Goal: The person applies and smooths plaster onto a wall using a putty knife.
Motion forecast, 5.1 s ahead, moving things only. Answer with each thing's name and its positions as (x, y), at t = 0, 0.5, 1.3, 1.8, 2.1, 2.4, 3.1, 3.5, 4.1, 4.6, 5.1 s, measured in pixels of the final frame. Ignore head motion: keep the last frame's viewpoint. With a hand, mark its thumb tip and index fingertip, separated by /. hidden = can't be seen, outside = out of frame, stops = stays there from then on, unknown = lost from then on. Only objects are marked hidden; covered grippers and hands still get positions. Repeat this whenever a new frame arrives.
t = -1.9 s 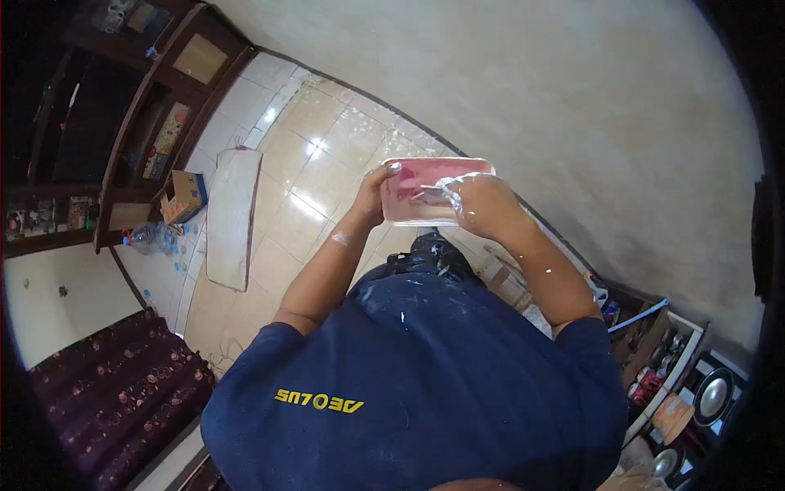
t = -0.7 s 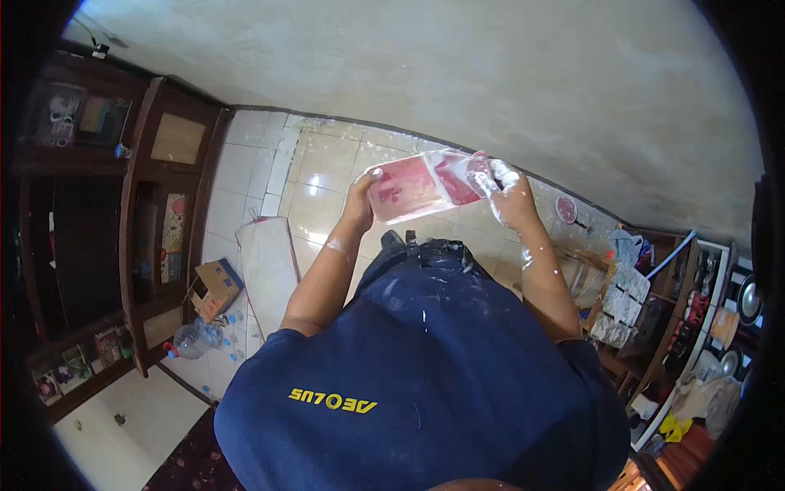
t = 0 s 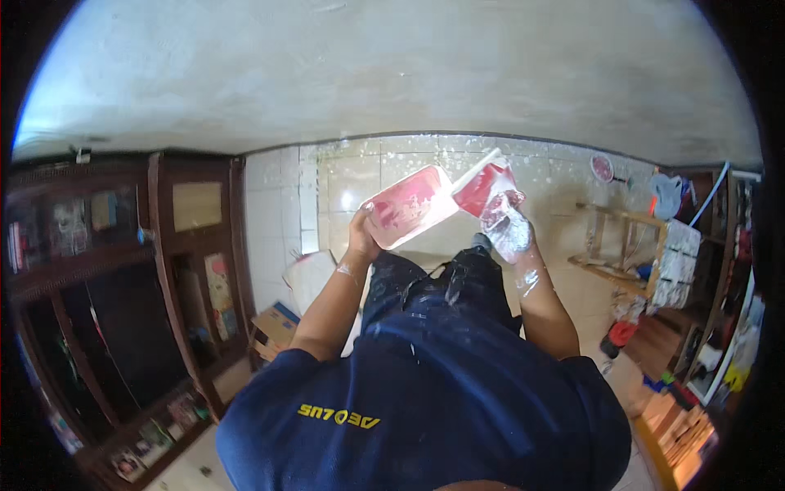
pink plastic plaster tray: (410, 207) (371, 195) (387, 203) (387, 204) (394, 204) (393, 201) (402, 177) (397, 182) (393, 186) (386, 180) (386, 183)
red plastic putty knife: (487, 189) (454, 151) (451, 103) (447, 108) (456, 129) (458, 136) (451, 119) (451, 137) (444, 115) (399, 161) (380, 180)
left hand: (369, 209)/(386, 198) (338, 199)/(349, 190) (355, 202)/(366, 199) (357, 206)/(367, 200) (364, 204)/(374, 198) (363, 202)/(372, 196) (373, 181)/(381, 172) (368, 189)/(376, 181) (363, 193)/(371, 183) (355, 182)/(363, 178) (356, 180)/(369, 172)
right hand: (506, 203)/(504, 195) (459, 155)/(461, 152) (464, 100)/(466, 100) (459, 112)/(459, 110) (464, 127)/(462, 124) (466, 138)/(466, 136) (463, 119)/(461, 117) (458, 135)/(459, 132) (450, 113)/(450, 109) (427, 171)/(419, 156) (396, 176)/(387, 175)

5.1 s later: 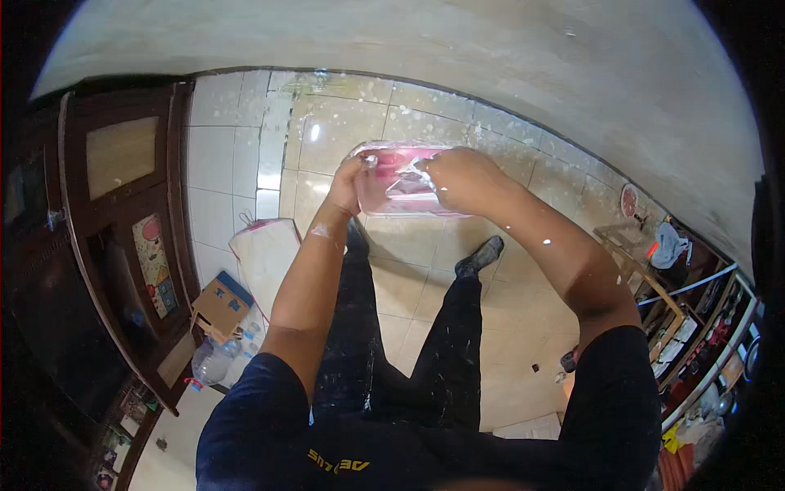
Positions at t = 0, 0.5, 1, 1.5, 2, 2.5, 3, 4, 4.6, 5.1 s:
pink plastic plaster tray: (415, 179) (406, 178) (409, 175) (405, 155) (390, 155) (391, 174) (404, 175) (500, 207) (658, 361) (671, 379)
red plastic putty knife: (412, 180) (403, 174) (422, 162) (466, 140) (506, 114) (530, 117) (533, 124) (620, 272) (689, 389) (689, 397)
left hand: (363, 162)/(386, 149) (357, 163)/(380, 152) (364, 161)/(383, 150) (352, 152)/(370, 140) (336, 153)/(351, 139) (342, 171)/(355, 158) (352, 170)/(370, 157) (452, 195)/(455, 172) (675, 353)/(671, 319) (690, 376)/(686, 339)
right hand: (448, 183)/(427, 173) (433, 176)/(426, 171) (456, 172)/(444, 161) (488, 143)/(486, 128) (520, 131)/(518, 123) (547, 129)/(543, 119) (554, 127)/(548, 118) (618, 301)/(627, 283) (682, 401)/(692, 387) (683, 410)/(694, 392)

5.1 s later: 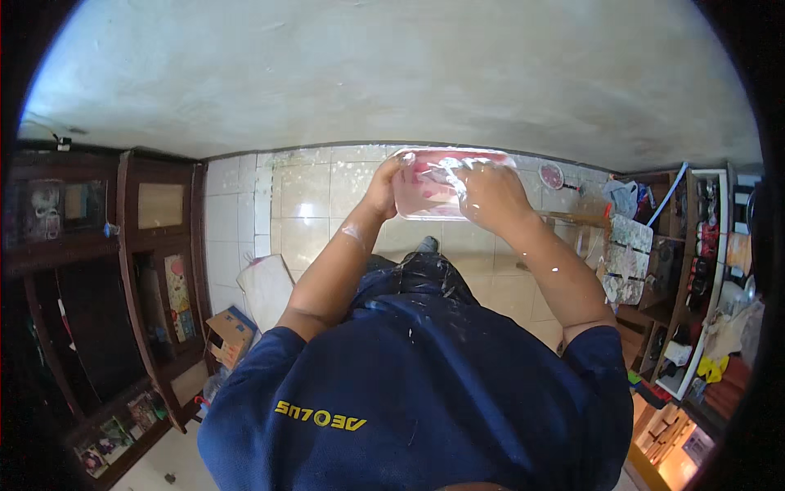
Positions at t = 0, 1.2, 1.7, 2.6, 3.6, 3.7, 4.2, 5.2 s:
pink plastic plaster tray: (444, 185) (299, 150) (279, 177) (289, 172) (294, 172) (294, 172) (292, 168) (378, 157)
red plastic putty knife: (440, 173) (368, 144) (377, 100) (388, 98) (371, 94) (370, 113) (381, 116) (494, 142)
left hand: (403, 156)/(431, 158) (266, 151)/(279, 145) (248, 179)/(261, 174) (258, 168)/(271, 164) (263, 170)/(277, 165) (262, 169)/(276, 165) (260, 168)/(272, 162) (333, 150)/(346, 143)
right hand: (469, 193)/(456, 173) (377, 154)/(379, 147) (382, 103)/(386, 102) (397, 96)/(398, 97) (373, 96)/(378, 95) (374, 120)/(379, 119) (388, 125)/(391, 125) (507, 154)/(509, 146)

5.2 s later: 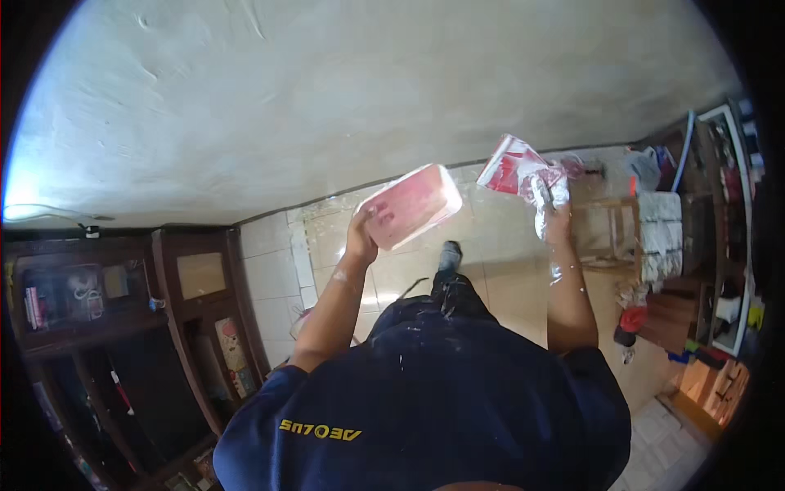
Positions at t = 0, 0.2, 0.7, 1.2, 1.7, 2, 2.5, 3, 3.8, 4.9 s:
pink plastic plaster tray: (411, 206) (463, 238) (482, 305) (587, 296) (598, 279) (539, 260) (395, 226) (360, 227) (356, 217) (347, 226)
red plastic putty knife: (516, 171) (482, 249) (481, 310) (589, 305) (623, 282) (585, 230) (453, 179) (431, 159) (423, 127) (416, 168)
left hand: (367, 210)/(377, 198) (417, 234)/(430, 219) (441, 300)/(455, 284) (556, 290)/(569, 273) (568, 280)/(573, 261) (508, 274)/(510, 257) (365, 241)/(373, 230) (327, 236)/(339, 227) (323, 223)/(335, 215) (317, 229)/(328, 223)
right hand: (531, 180)/(530, 171) (513, 251)/(505, 234) (503, 313)/(486, 304) (613, 308)/(597, 297) (643, 280)/(637, 258) (608, 232)/(600, 220) (467, 182)/(464, 180) (441, 155)/(437, 154) (435, 130)/(434, 130) (422, 163)/(423, 162)

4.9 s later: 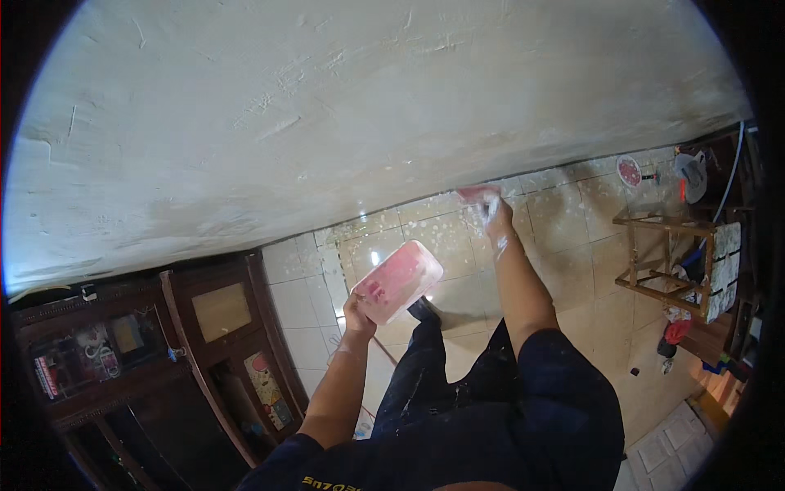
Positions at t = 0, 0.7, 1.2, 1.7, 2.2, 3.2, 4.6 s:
pink plastic plaster tray: (397, 281) (392, 279) (387, 282) (377, 281) (365, 294) (389, 286) (365, 319)
red plastic putty knife: (478, 195) (463, 175) (453, 176) (439, 189) (406, 169) (447, 259) (520, 217)
left hand: (358, 290)/(370, 277) (354, 294)/(364, 277) (351, 299)/(360, 282) (339, 299)/(350, 283) (332, 314)/(342, 297) (352, 302)/(363, 286) (352, 357)/(349, 335)
right hand: (487, 189)/(487, 188) (478, 180)/(476, 180) (468, 185)/(466, 183) (457, 199)/(454, 194) (420, 164)/(420, 162) (463, 285)/(464, 269) (533, 216)/(527, 213)

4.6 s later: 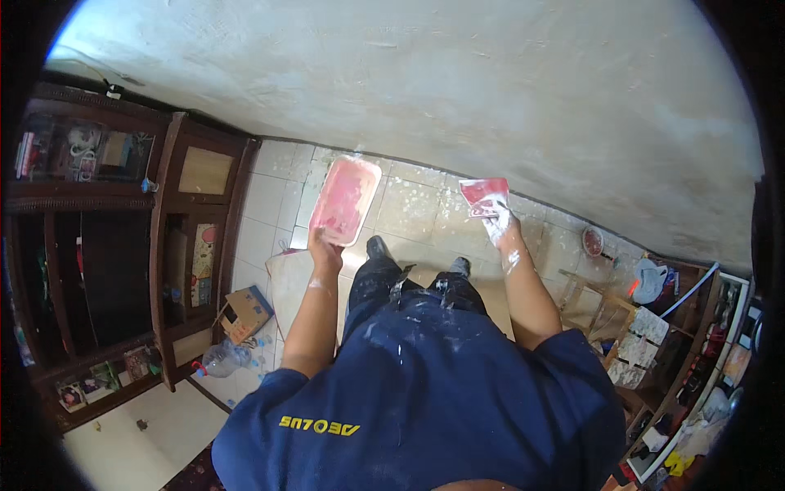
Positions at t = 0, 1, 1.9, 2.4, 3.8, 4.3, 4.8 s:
pink plastic plaster tray: (345, 201) (344, 215) (346, 165) (350, 183) (456, 290) (478, 394) (555, 423)
red plastic putty knife: (486, 196) (454, 141) (424, 219) (481, 144) (541, 310) (482, 414) (564, 445)
left hand: (320, 223)/(325, 209) (315, 222)/(323, 214) (327, 185)/(337, 181) (327, 201)/(335, 198) (414, 290)/(426, 273) (444, 386)/(465, 371) (535, 422)/(548, 408)
right hand: (495, 200)/(492, 197) (464, 140)/(461, 139) (434, 239)/(434, 222) (487, 145)/(485, 144) (561, 320)/(563, 313) (495, 425)/(491, 415) (570, 450)/(580, 442)

